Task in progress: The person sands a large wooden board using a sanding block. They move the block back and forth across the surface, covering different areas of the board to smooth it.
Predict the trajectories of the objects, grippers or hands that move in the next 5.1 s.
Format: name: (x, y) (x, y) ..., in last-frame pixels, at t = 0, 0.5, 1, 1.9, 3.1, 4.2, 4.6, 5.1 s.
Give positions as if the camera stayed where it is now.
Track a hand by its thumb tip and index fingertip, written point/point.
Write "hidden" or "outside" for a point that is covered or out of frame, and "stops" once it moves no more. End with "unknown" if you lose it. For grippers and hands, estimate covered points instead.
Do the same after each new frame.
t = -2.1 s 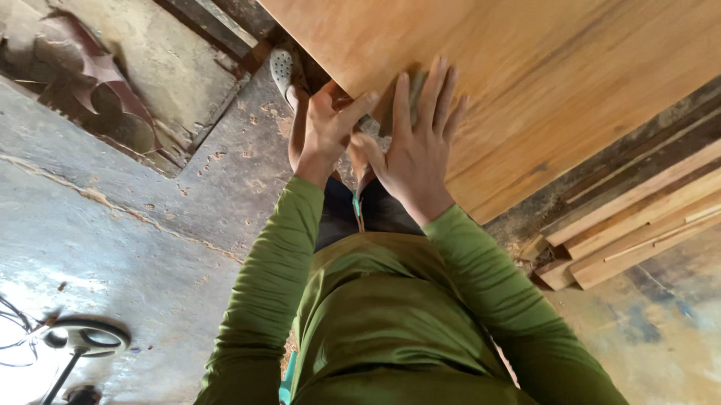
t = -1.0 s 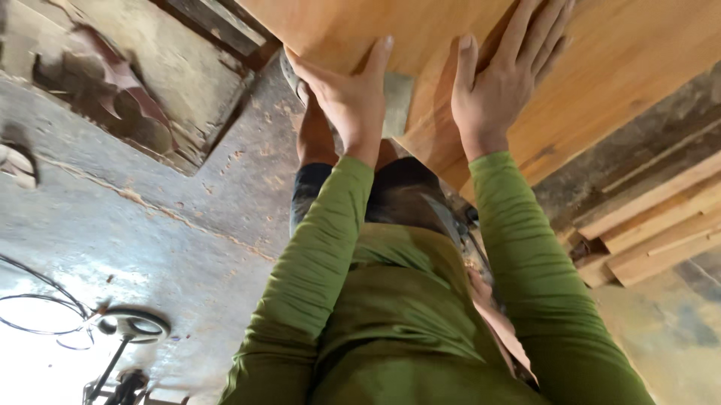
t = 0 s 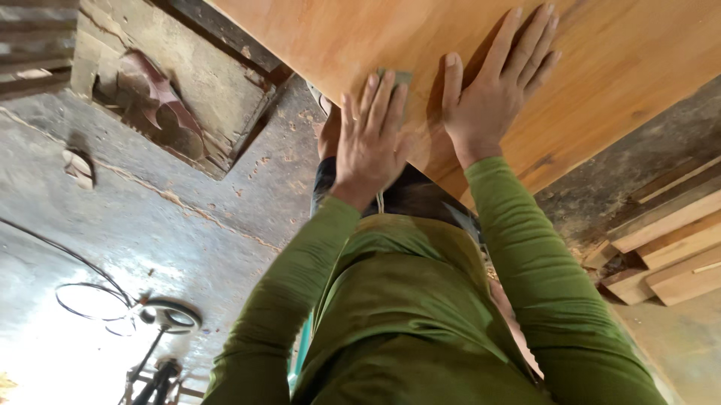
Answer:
grey-green sanding block: (389, 92) (400, 42) outside (511, 81) (655, 86) outside outside hidden
left hand: (415, 130)/(400, 84) (421, 104)/(405, 33) (469, 54)/outside (482, 151)/(520, 91) (529, 4)/outside outside outside outside
right hand: (456, 54)/(519, 11) (460, 49)/(520, 11) (491, 61)/(532, 22) (436, 133)/(504, 82) (596, 164)/(658, 77) (710, 45)/outside outside unknown

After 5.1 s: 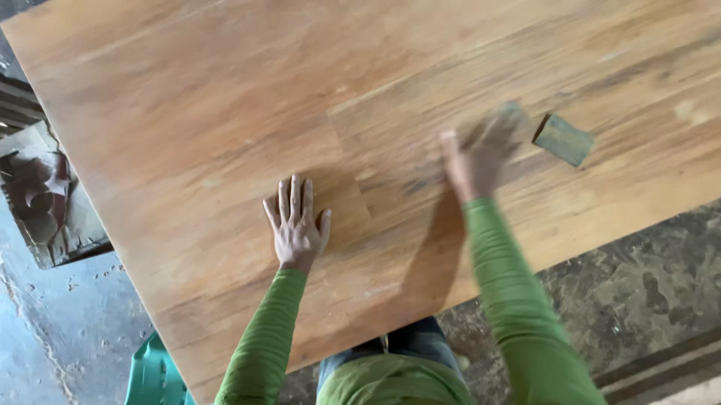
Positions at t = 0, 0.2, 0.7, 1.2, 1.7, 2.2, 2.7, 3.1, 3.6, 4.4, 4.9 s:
grey-green sanding block: (505, 119) (337, 165) (345, 121) (333, 109) (352, 107) (358, 116) (320, 138) (304, 134) (259, 144) (370, 123) (474, 112)
left hand: (328, 214)/(307, 183) (320, 212)/(305, 182) (309, 209)/(296, 183) (304, 215)/(291, 188) (292, 215)/(271, 195) (214, 240)/(174, 236) (215, 246)/(177, 242) (214, 248)/(182, 239) (212, 248)/(180, 240) (215, 249)/(182, 240) (226, 231)/(186, 226)
right hand: (432, 142)/(484, 115) (337, 211)/(340, 167) (334, 176)/(344, 133) (305, 150)/(326, 110) (315, 138)/(341, 102) (314, 146)/(356, 111) (275, 170)/(310, 128) (275, 172)/(300, 125) (247, 197)/(251, 151) (313, 161)/(347, 125) (418, 143)/(460, 115)

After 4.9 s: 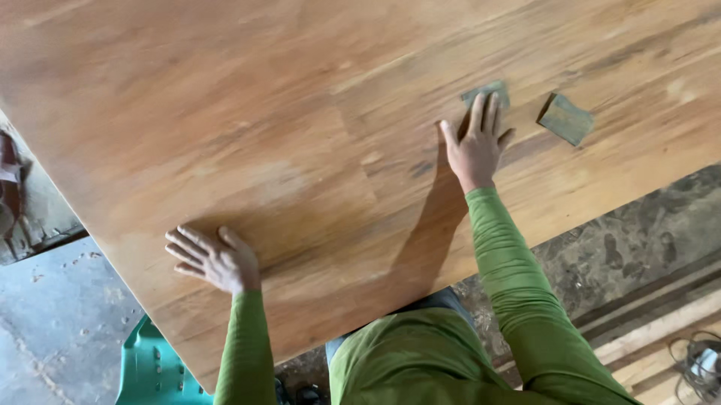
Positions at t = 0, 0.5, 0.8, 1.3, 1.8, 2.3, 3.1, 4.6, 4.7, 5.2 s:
grey-green sanding block: (486, 98) (516, 89) (430, 115) (439, 108) (452, 99) (443, 109) (420, 106) (403, 139) (394, 148) (409, 137)
left hand: (228, 225)/(183, 222) (323, 172)/(284, 154) (324, 172)/(285, 154) (322, 171)/(283, 153) (323, 172)/(283, 154) (324, 170)/(285, 152) (322, 171)/(283, 153) (323, 172)/(285, 154) (323, 172)/(284, 154) (326, 174)/(288, 163)
right hand: (427, 129)/(470, 100) (448, 121)/(496, 92) (404, 170)/(426, 123) (419, 154)/(445, 107) (427, 142)/(450, 107) (415, 168)/(443, 112) (393, 164)/(428, 109) (383, 191)/(413, 135) (387, 198)/(413, 137) (393, 186)/(408, 143)

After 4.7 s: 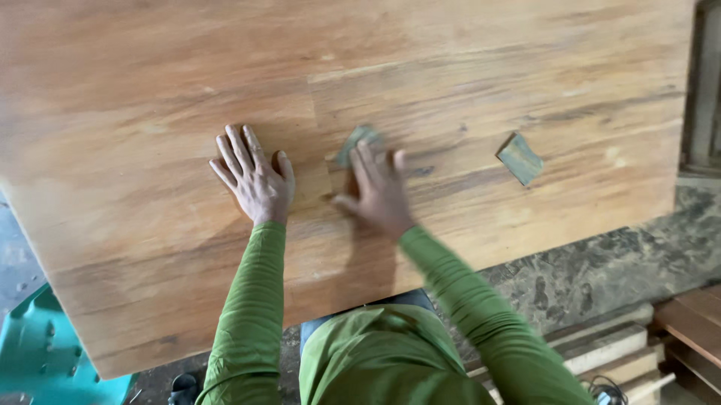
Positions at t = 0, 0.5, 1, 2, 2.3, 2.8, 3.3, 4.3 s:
grey-green sanding block: (357, 146) (374, 138) (420, 134) (406, 121) (367, 131) (370, 131) (376, 131) (377, 126)
left hand: (281, 155)/(242, 127) (284, 158)/(245, 137) (335, 186)/(294, 182) stops
right hand: (342, 195)/(378, 139) (349, 184)/(373, 144) (423, 181)/(410, 142) (428, 173)/(398, 131) (409, 178)/(373, 136) (410, 182)/(374, 141) (410, 179)/(376, 139) (407, 175)/(376, 132)

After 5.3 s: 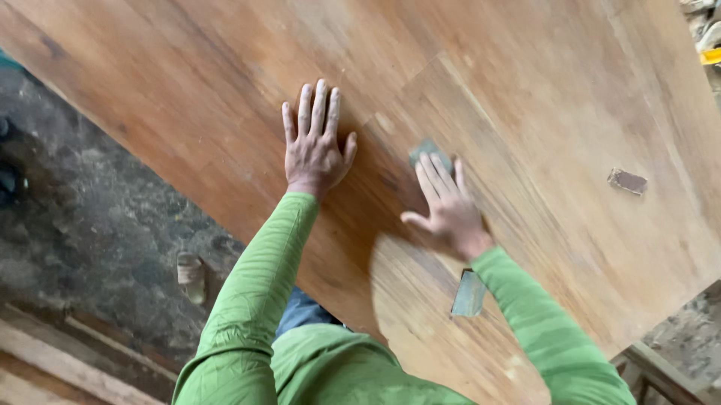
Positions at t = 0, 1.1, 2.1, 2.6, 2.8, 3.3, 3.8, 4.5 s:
grey-green sanding block: (428, 158) (381, 131) (376, 137) (397, 131) (426, 170) (411, 155) (400, 140) (391, 136)
left hand: (354, 136)/(334, 89) (339, 136)/(331, 95) (332, 181)/(297, 147) (334, 177)/(302, 142) stops
right hand: (397, 214)/(419, 159) (355, 175)/(372, 125) (356, 194)/(372, 133) (368, 194)/(383, 133) (390, 216)/(407, 156) (375, 209)/(393, 148) (369, 200)/(381, 140) (366, 199)/(379, 138)

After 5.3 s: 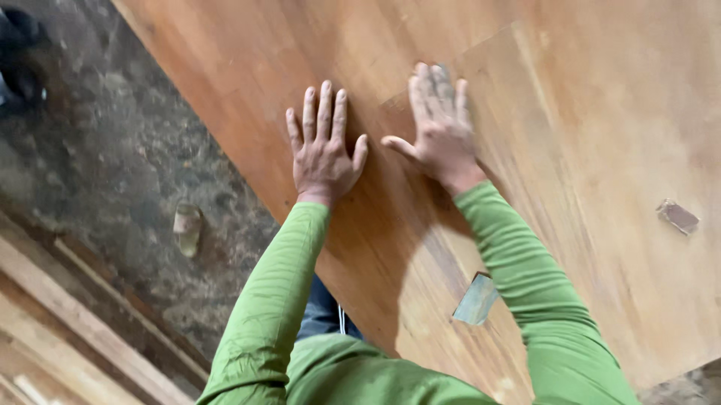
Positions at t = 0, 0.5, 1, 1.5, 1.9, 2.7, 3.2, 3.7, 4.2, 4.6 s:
grey-green sanding block: (436, 82) (440, 79) (439, 86) (437, 80) (426, 94) (453, 158) (467, 170) (491, 179) (429, 200) (401, 207)
left hand: (363, 140)/(338, 91) (363, 139)/(338, 93) (364, 138)/(338, 90) (364, 139)/(339, 93) (364, 144)/(337, 96) (361, 138)/(339, 92) (358, 144)/(335, 100) (364, 136)/(342, 90) (355, 148)/(336, 107) (356, 137)/(338, 93)
right hand: (384, 146)/(419, 81) (388, 147)/(422, 83) (387, 154)/(422, 87) (384, 144)/(421, 77) (376, 158)/(409, 91) (400, 208)/(430, 145) (417, 214)/(447, 159) (431, 220)/(468, 161) (383, 258)/(409, 196) (357, 260)/(389, 206)

